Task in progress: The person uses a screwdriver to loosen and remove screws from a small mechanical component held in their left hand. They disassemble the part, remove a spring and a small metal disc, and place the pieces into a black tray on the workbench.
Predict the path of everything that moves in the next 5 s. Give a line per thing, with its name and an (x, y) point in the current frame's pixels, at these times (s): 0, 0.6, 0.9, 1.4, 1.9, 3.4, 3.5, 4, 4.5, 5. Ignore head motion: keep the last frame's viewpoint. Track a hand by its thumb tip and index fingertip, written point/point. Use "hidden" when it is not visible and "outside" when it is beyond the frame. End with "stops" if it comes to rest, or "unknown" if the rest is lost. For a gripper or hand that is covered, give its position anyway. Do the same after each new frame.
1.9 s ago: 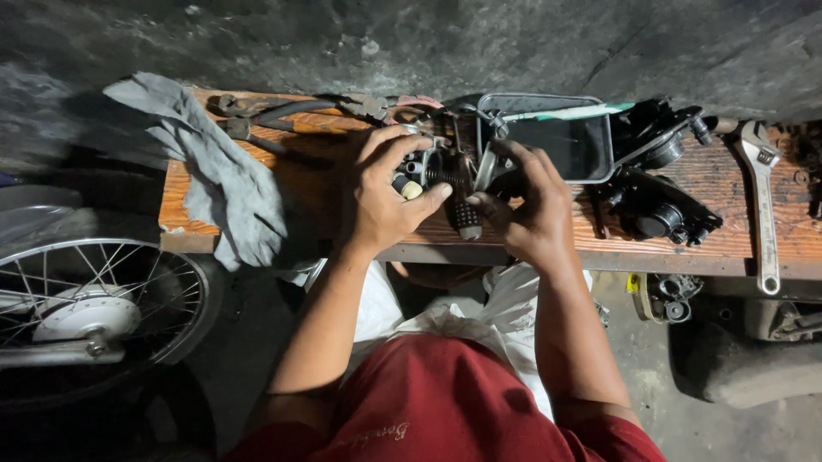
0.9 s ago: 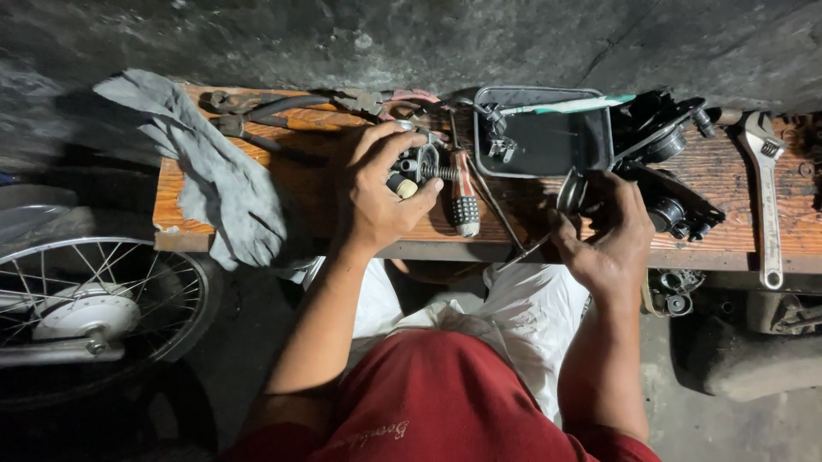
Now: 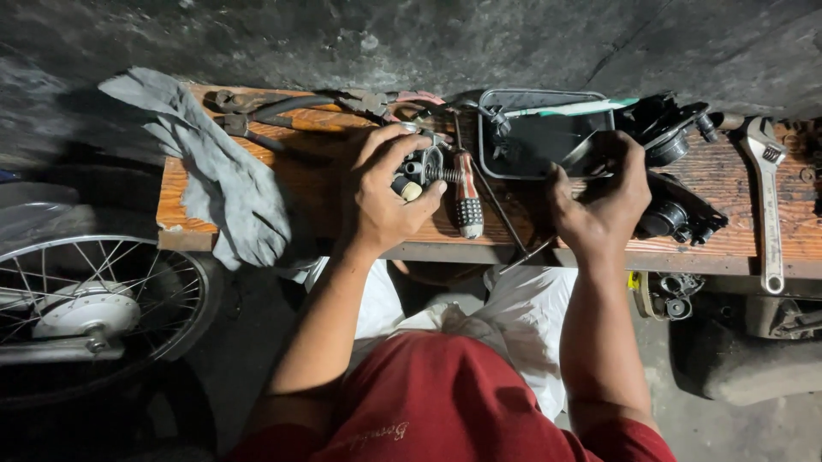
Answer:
round metal carburetor cap: (581, 154) (546, 148) (552, 150) stops
long coil spring: (444, 173) (444, 173) (444, 173) (455, 180) (535, 192) (554, 188) stops
metal T-handle wrench: (507, 223) (507, 223) (507, 223) (507, 223) (507, 223) (504, 204) (502, 203) (496, 194) stops
right hand: (554, 165)/(605, 133) (549, 170)/(579, 154) (538, 181)/(564, 149) (463, 193)/(463, 165) (559, 209)/(566, 191) (526, 249)/(525, 242) (515, 251)/(520, 240) (511, 238)/(512, 225) (502, 244)/(515, 224) (508, 230)/(519, 220)

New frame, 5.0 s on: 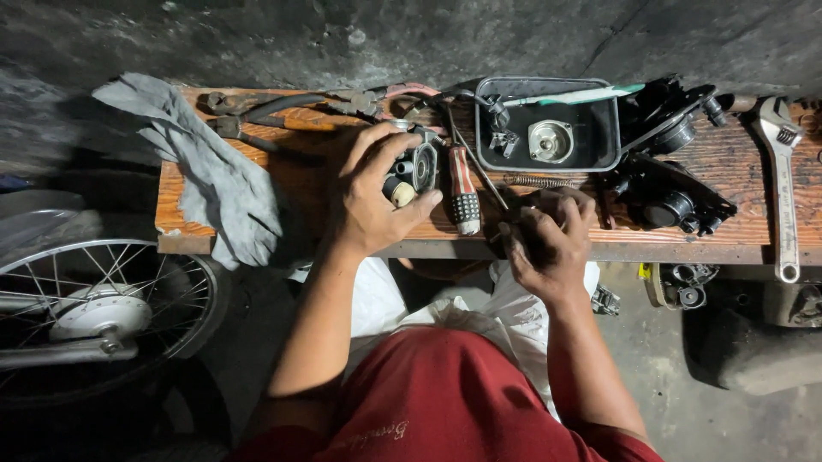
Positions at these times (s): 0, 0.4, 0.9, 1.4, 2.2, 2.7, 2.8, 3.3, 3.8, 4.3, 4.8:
black diaphragm slide piston: hidden hidden hidden (436, 176) (458, 179) (511, 178) (509, 172) (508, 129) (453, 93) (403, 76) (394, 87)
left hand: (441, 193)/(422, 144) (428, 206)/(418, 148) (415, 199)/(420, 145) (416, 196)/(420, 145) (422, 195)/(421, 143) (425, 198)/(419, 144) (425, 199)/(418, 145) (425, 195)/(418, 142) (418, 195)/(411, 141) stops
right hand: (505, 224)/(516, 214) (475, 219)/(473, 189) (431, 196)/(421, 172) (421, 200)/(420, 176) (440, 193)/(470, 184) (481, 180)/(538, 146) (484, 176)/(537, 144) (497, 133)/(515, 103) (456, 97)/(468, 71) (423, 85)/(421, 60) (427, 100)/(414, 67)

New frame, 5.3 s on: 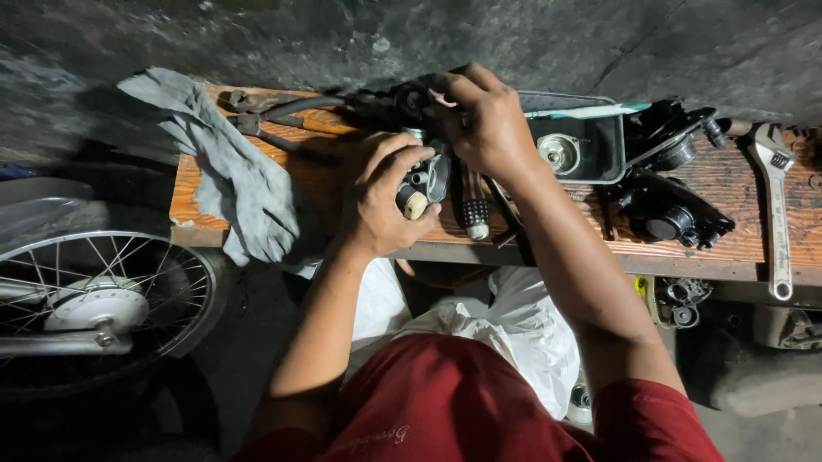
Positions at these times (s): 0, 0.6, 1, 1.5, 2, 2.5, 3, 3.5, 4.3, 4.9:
black diaphragm slide piston: (414, 100) (455, 100) (473, 115) (471, 122) (469, 117) (473, 132) stops
stars-and-stripes screwdriver: (473, 199) (473, 199) (473, 199) (473, 199) (473, 199) (473, 199) (477, 195) (509, 195) (554, 214) (530, 210)
left hand: (432, 204)/(431, 155) (431, 204)/(428, 151) (432, 206)/(430, 154) (431, 206)/(430, 153) (432, 205)/(429, 152) (438, 209)/(428, 150) (439, 203)/(430, 147) (443, 202)/(429, 151) (451, 213)/(427, 148) (447, 209)/(427, 148)
right hand: (455, 119)/(435, 83) (479, 70)/(489, 77) (490, 84)/(502, 97) (487, 110)/(497, 111) (482, 111)/(490, 92) (479, 192)/(486, 172) (464, 235)/(488, 187) (506, 218)/(531, 186) (593, 225)/(601, 208) (595, 223)/(580, 199)

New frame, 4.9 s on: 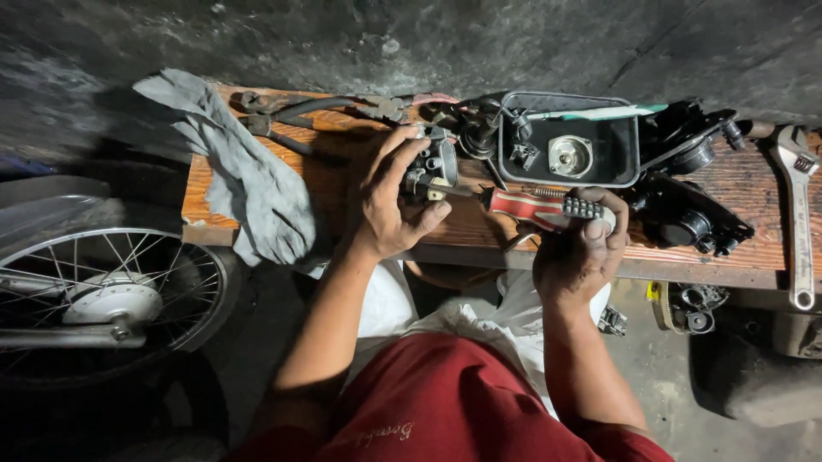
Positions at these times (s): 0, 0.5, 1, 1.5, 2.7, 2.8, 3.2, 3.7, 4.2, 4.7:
stars-and-stripes screwdriver: (537, 208) (528, 203) (527, 204) (530, 203) (532, 202) (531, 197) (515, 196) (521, 200) (511, 191) (511, 182)
left hand: (452, 206)/(433, 144) (459, 208)/(434, 144) (460, 209)/(435, 144) (459, 209)/(435, 146) (459, 199)/(436, 137) (460, 199)/(439, 139) (459, 198)/(435, 135) (471, 194)/(443, 126) (464, 190)/(440, 129) (454, 187)/(431, 129)
right hand: (604, 222)/(590, 197) (591, 219)/(576, 197) (592, 221)/(577, 200) (596, 219)/(592, 196) (560, 236)/(571, 195) (558, 229)/(558, 191) (544, 241)/(497, 202) (563, 239)/(508, 190) (534, 218)/(532, 171) (556, 175)/(568, 132)

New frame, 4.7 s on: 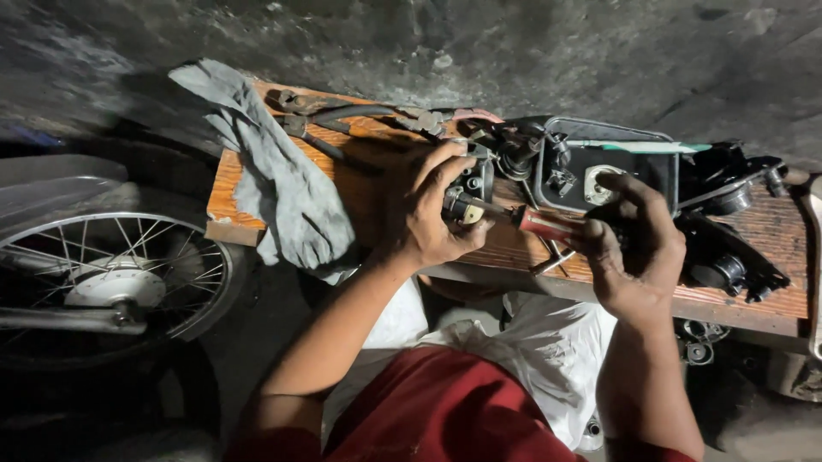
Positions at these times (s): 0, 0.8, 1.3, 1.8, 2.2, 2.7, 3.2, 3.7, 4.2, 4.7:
metal carburetor body with cream plug: (467, 187) (462, 183) (469, 175) (471, 164) (478, 162) (479, 163) (476, 162) (469, 161) (470, 161) (476, 160)
stars-and-stripes screwdriver: (555, 227) (563, 209) (570, 172) (566, 143) (573, 154) (572, 155) (577, 162) (578, 169) (578, 160) (578, 160)
left hand: (487, 219)/(472, 160) (490, 214)/(466, 157) (503, 209)/(472, 151) (510, 202)/(467, 136) (517, 199)/(477, 135) (518, 200)/(475, 131) (516, 199)/(474, 132) (507, 201)/(464, 133) (509, 202)/(465, 132) (515, 198)/(471, 133)
right hand: (594, 220)/(610, 179) (581, 227)/(634, 178) (603, 164)/(612, 119) (590, 122)/(594, 102) (608, 144)/(621, 112) (601, 143)/(601, 118) (595, 176)/(635, 119) (606, 189)/(641, 130) (613, 177)/(637, 125) (612, 166)/(632, 122)

